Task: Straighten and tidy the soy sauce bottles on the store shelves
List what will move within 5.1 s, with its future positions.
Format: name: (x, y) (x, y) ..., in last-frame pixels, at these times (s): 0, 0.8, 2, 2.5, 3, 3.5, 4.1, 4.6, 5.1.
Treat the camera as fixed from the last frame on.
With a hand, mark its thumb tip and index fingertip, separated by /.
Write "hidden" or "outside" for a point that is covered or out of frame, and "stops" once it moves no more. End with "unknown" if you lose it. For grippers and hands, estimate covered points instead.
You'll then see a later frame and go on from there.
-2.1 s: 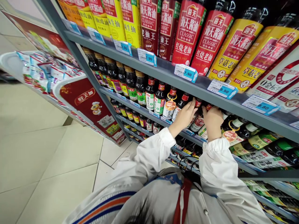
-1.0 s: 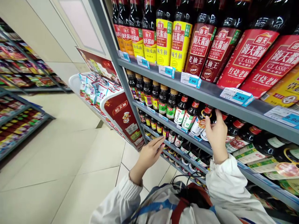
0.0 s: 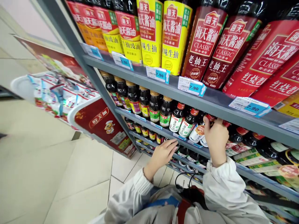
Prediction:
left hand: (175, 148)/(178, 143) (160, 142)/(166, 140) (183, 109)/(184, 103) (183, 109)/(183, 103) (139, 114)/(145, 105) (129, 113)/(136, 107) (159, 100)/(156, 94) (141, 92)/(146, 91) (149, 90)/(146, 89)
right hand: (206, 119)/(214, 122) (208, 119)/(217, 119) (193, 107)/(196, 112) (191, 108)/(197, 116) (166, 107)/(175, 102) (165, 102)/(177, 101) stops

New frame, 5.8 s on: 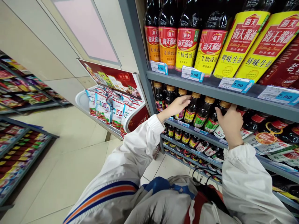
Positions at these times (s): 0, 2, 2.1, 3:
left hand: (192, 101)/(194, 98) (131, 112)/(136, 111) (131, 112)/(135, 111) (138, 112)/(143, 111)

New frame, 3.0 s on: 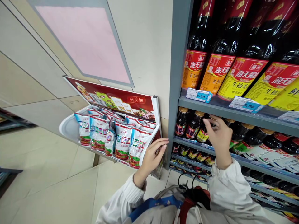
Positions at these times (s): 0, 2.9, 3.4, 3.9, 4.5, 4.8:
red-capped soy sauce bottle with red and yellow label: (244, 73) (244, 73) (244, 73) (244, 73) (244, 73) (247, 67)
red-capped soy sauce bottle with red and orange label: (218, 69) (218, 69) (218, 69) (221, 63) stops
left hand: (165, 145)/(169, 143) (144, 148)/(148, 144) (141, 150)/(145, 146) (148, 148)/(151, 145) (155, 146)/(158, 142) (168, 143)/(171, 140)
right hand: (205, 118)/(209, 117) outside outside outside outside (268, 13)/outside

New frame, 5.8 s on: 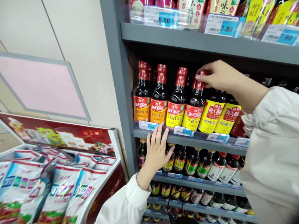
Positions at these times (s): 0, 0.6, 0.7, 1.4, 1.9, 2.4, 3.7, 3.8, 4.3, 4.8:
right hand: (194, 77)/(195, 75) (196, 78)/(197, 80) (196, 77)/(197, 76) (193, 84)/(196, 75) (247, 92)/(253, 80) (227, 100)/(241, 83) outside (287, 98)/(286, 94) (278, 101)/(290, 87) (259, 92)/(266, 85)

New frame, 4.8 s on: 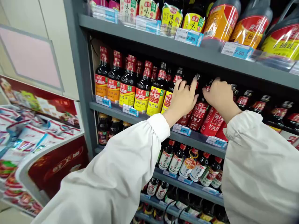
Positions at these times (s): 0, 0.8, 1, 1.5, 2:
left hand: (196, 95)/(196, 78) (196, 86)/(192, 85) (196, 86)/(192, 81) (198, 87)/(193, 74) (215, 100)/(220, 86)
right hand: (199, 86)/(208, 82) (197, 86)/(207, 80) (198, 87)/(208, 82) (203, 89)/(212, 79) (247, 100)/(256, 91)

